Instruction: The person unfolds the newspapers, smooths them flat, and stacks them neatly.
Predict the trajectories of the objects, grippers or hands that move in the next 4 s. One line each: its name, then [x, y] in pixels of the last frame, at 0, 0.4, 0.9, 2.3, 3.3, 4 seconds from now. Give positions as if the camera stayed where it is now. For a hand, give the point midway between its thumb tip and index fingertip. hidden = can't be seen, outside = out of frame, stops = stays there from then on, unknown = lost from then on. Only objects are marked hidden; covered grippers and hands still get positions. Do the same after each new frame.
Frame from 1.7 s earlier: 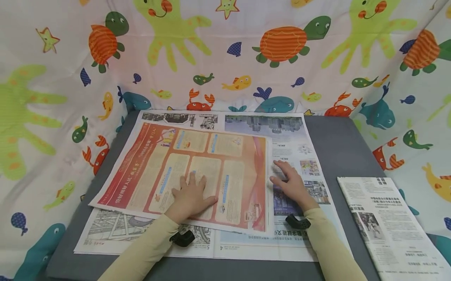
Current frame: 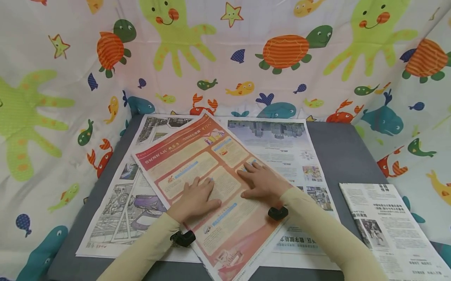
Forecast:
newspaper with red masthead and orange-red page: [215, 181] [218, 180] [222, 177] [225, 178] stops
left hand: [219, 189] [221, 181] [226, 175] [180, 185] [172, 187] [169, 183]
right hand: [241, 182] [244, 193] [245, 196] [224, 192] [174, 199] [179, 189]

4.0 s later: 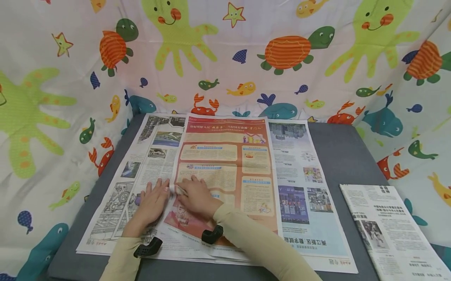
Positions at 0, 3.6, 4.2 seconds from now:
left hand: [170, 182] [151, 176] [219, 167]
right hand: [179, 188] [340, 157] [228, 168]

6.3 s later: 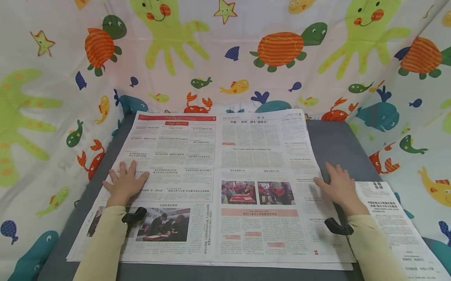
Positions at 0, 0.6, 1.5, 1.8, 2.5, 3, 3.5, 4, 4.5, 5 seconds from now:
newspaper with black headlines and flower photos: [391, 228] [387, 233] [377, 211] [343, 172] [217, 169] [218, 176] stops
left hand: [144, 167] [144, 167] [144, 167] [144, 167] [144, 167] [144, 167] [161, 168] [193, 196] stops
right hand: [321, 170] [348, 207] [362, 187] [341, 149] [243, 144] [246, 154] [234, 150] [192, 194] [193, 196] [198, 194]

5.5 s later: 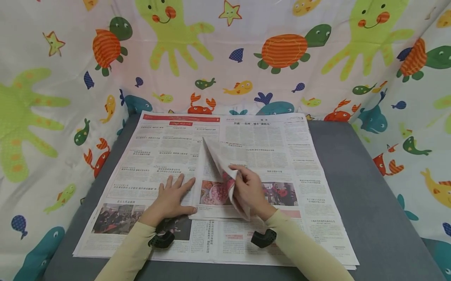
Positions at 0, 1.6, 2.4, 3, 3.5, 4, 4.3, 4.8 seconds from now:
newspaper with black headlines and flower photos: [224, 178] [264, 179] [258, 177] [256, 176] [256, 177] [232, 171] [229, 175] [238, 169]
left hand: [197, 192] [205, 184] [210, 183] unknown
right hand: [233, 169] [308, 189] unknown

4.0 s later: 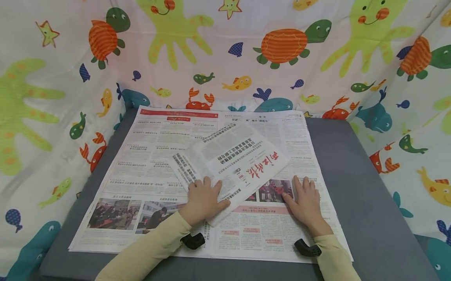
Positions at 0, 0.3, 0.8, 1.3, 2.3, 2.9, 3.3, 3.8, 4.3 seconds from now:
newspaper with black headlines and flower photos: [229, 168] [226, 172] [235, 166] [235, 162] [236, 162] [229, 163] [213, 161] [215, 161] [199, 157]
left hand: [228, 190] [241, 201] [269, 197] [273, 194] [264, 181] [196, 140] [169, 143] [171, 143] [140, 146]
right hand: [291, 185] [289, 186] [288, 186] [281, 176] [277, 170] [277, 170] [276, 170] [256, 174] [271, 175]

